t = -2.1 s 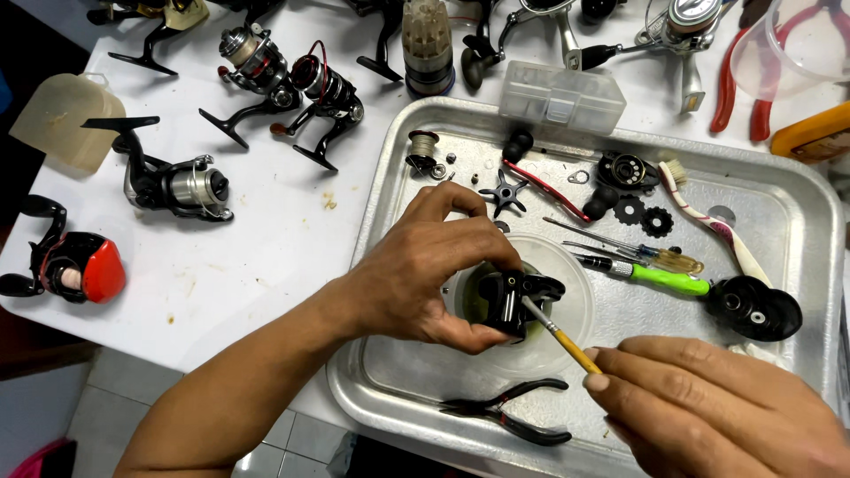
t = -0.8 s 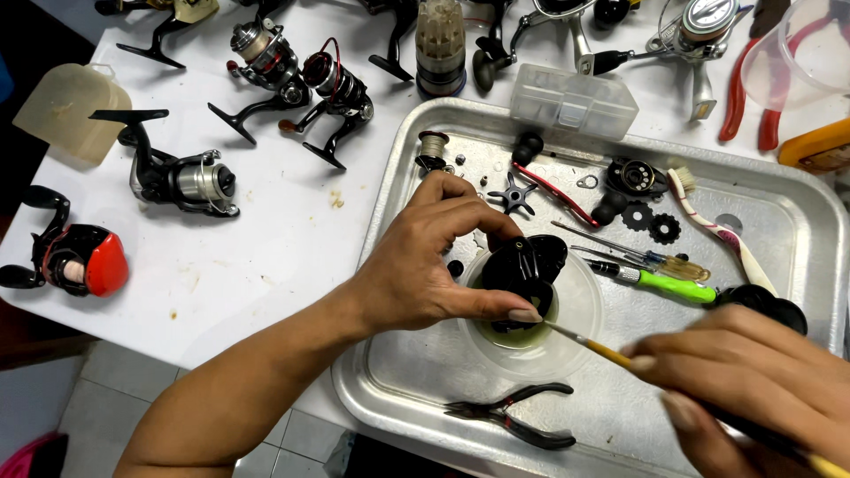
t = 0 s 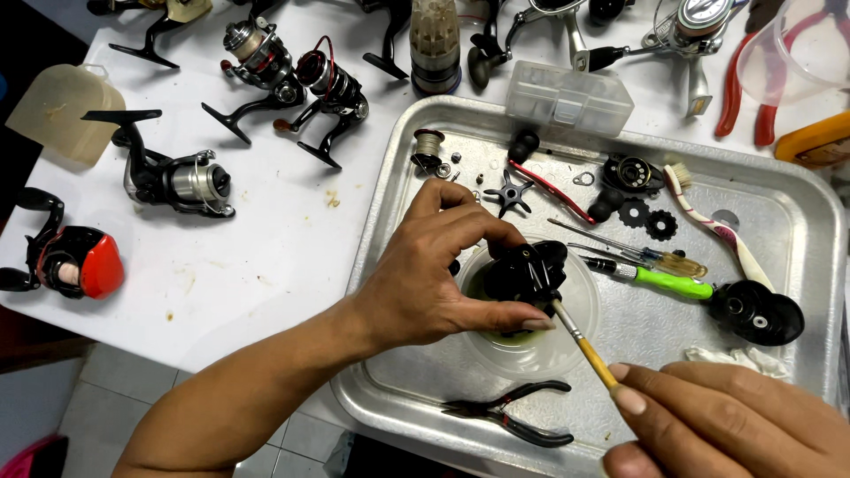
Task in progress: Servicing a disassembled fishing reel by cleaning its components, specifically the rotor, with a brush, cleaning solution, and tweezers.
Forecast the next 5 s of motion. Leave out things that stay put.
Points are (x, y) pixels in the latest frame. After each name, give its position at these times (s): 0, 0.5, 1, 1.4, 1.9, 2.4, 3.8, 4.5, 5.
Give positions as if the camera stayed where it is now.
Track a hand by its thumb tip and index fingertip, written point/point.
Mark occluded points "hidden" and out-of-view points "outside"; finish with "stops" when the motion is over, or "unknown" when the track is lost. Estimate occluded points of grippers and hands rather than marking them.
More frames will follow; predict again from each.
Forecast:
black fishing reel frame: (526, 274) (523, 272) (523, 272) (519, 269) (514, 263) (517, 257) (577, 312) (534, 293) (541, 292)
yellow-handled paintbrush: (604, 373) (602, 382) (610, 386) (614, 381) (648, 361) (646, 357) (746, 339) (765, 360) (682, 373)
left hand: (533, 328)/(518, 251) (532, 317)/(514, 245) (531, 320)/(513, 248) (533, 318)/(511, 241) (542, 314)/(507, 238) (544, 310)/(506, 231) (536, 346)/(546, 345) (529, 325)/(523, 260) (525, 331)/(509, 285)
right hand: (606, 453)/(615, 387) (603, 433)/(623, 395) (595, 422)/(640, 391) (595, 403)/(636, 385) (645, 382)/(655, 363) (634, 369)/(649, 355) (792, 357)/(742, 326) (802, 409)/(788, 393) (733, 409)/(691, 369)

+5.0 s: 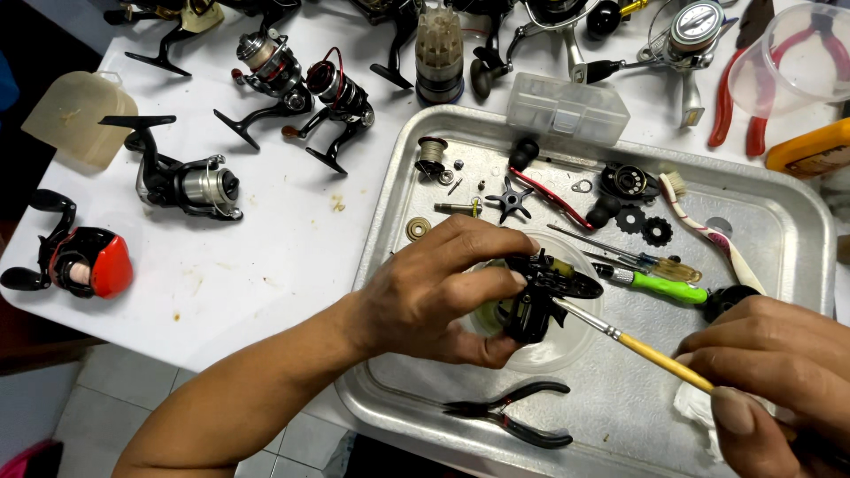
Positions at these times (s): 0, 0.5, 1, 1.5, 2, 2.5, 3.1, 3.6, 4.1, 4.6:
black fishing reel frame: (542, 291) (546, 287) (526, 291) (526, 293) (525, 298) (525, 306) (526, 319) (524, 319) (530, 313) (544, 297)
yellow-handled paintbrush: (677, 369) (672, 372) (675, 360) (695, 350) (629, 358) (618, 369) (665, 377) (617, 351) (636, 354) (645, 337)
left hand: (526, 329)/(512, 283) (523, 319)/(521, 291) (518, 332)/(526, 257) (527, 317)/(533, 257) (534, 321)/(535, 262) (544, 332)/(533, 268) (545, 338)/(538, 283) (544, 338)/(539, 282) (544, 335)/(539, 276) (521, 321)/(543, 270)
right hand: (726, 402)/(686, 365) (717, 394)/(676, 371) (580, 347)/(601, 343) (725, 371)/(707, 361) (627, 378)/(648, 360) (616, 389)/(642, 374) (640, 394)/(658, 359) (625, 393)/(624, 354) (681, 397)/(657, 356) (695, 387)/(667, 353)

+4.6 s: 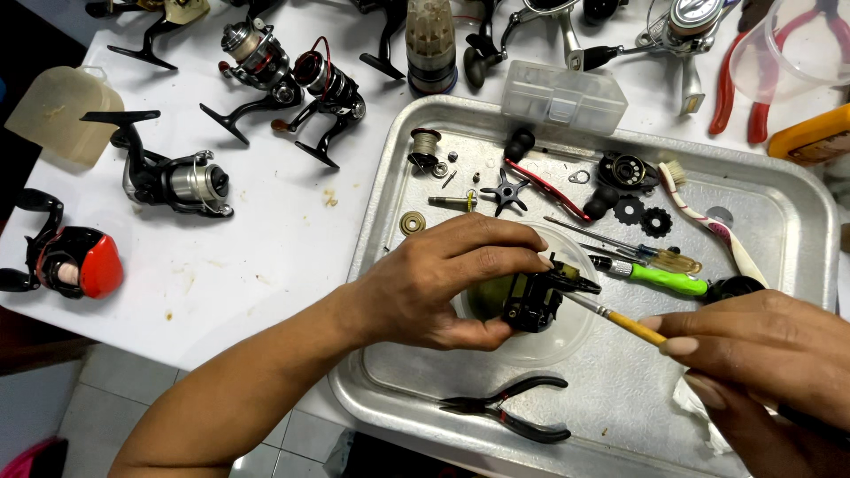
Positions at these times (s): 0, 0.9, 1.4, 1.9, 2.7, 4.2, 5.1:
black fishing reel frame: (541, 292) (542, 288) (540, 284) (536, 283) (542, 258) (543, 261) (530, 232)
yellow-handled paintbrush: (644, 332) (631, 333) (617, 346) (613, 329) (644, 391) (755, 328) (695, 316)
left hand: (517, 317)/(539, 264) (515, 317)/(532, 258) (516, 313)/(534, 259) (512, 314)/(526, 255) (510, 293)/(507, 234) (516, 293)/(525, 248) (501, 277)/(491, 198)
right hand: (695, 383)/(667, 348) (689, 392)/(657, 351) (649, 402)/(635, 356) (651, 385)/(630, 343) (562, 349)/(553, 333) (683, 318)/(649, 300) (778, 368)/(735, 345)

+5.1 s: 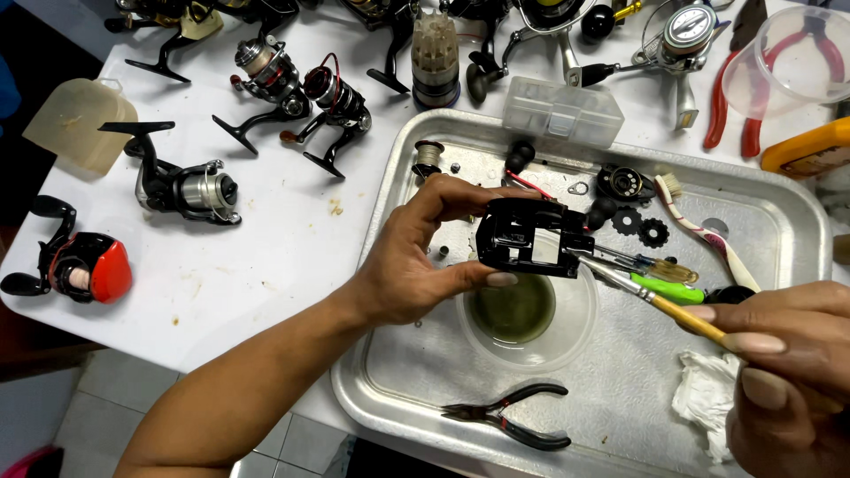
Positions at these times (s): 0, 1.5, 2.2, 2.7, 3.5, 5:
black fishing reel frame: (531, 238) (542, 243) (542, 249) (547, 254) (520, 267) (538, 250)
yellow-handled paintbrush: (691, 320) (585, 316) (694, 403) (584, 314) (671, 341) (657, 345)
left hand: (503, 281)/(494, 205) (502, 270)/(495, 225) (510, 282)/(501, 226) (515, 291)/(502, 228) (533, 317)/(514, 237) (544, 306)/(549, 255)
right hand: (771, 369)/(730, 348) (602, 356)/(605, 335) (607, 345)/(607, 322) (588, 360)/(598, 333) (756, 408)/(709, 371) (756, 390)/(688, 361)

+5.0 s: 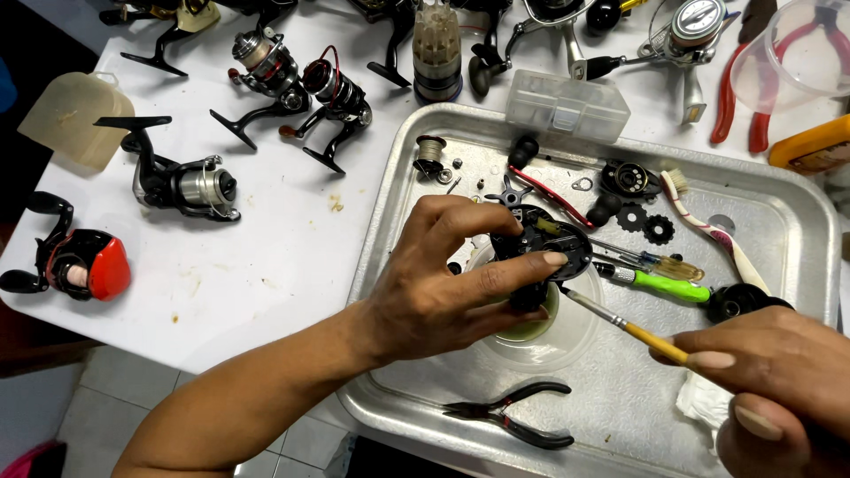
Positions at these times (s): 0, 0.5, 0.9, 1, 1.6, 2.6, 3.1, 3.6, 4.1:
black fishing reel frame: (539, 250) (541, 248) (541, 249) (540, 246) (496, 217) (502, 251) (534, 303) (520, 283) (523, 283)
yellow-handled paintbrush: (660, 345) (622, 365) (623, 349) (624, 343) (690, 322) (611, 418) stops
crumpled white tissue: (703, 405) (703, 405) (703, 405) (703, 405) (703, 405) (703, 405) (725, 407) (564, 314) (579, 305)
left hand: (545, 307)/(551, 254) (547, 309)/(557, 259) (545, 311)/(553, 256) (541, 313)/(550, 254) (504, 268)/(489, 183) (510, 307)/(497, 210) (542, 361)/(534, 271) (526, 343)/(518, 273) (542, 326)/(533, 263)
right hand: (763, 394)/(692, 362) (676, 434)/(648, 385) (698, 406)/(649, 359) (694, 400)/(644, 355) (670, 381)/(679, 320) (705, 363)/(710, 319) (724, 406)/(735, 399) (551, 359)/(558, 323) (564, 371)/(563, 323)

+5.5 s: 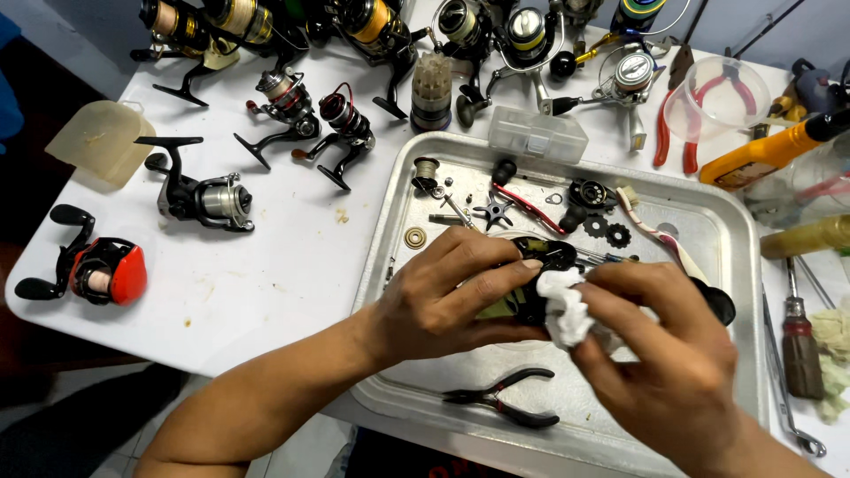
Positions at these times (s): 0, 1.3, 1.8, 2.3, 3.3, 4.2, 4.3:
black fishing reel frame: (539, 268) (547, 255) (529, 246) (509, 212) stops
crumpled white tissue: (566, 307) (583, 277) (595, 266) (635, 256) (501, 282) (484, 277) (495, 271)
left hand: (544, 331)/(532, 266) (535, 301)/(533, 265) (530, 295)/(504, 247) (481, 255)/(455, 210) (462, 255)/(468, 210) (458, 256)/(462, 212) (469, 254)/(467, 215)
right hand: (571, 318)/(577, 292) (582, 298)/(530, 247) (617, 282)/(566, 264) (654, 271)/(648, 258) (504, 311)/(508, 300) (487, 328)/(508, 313) (504, 283)/(552, 297)

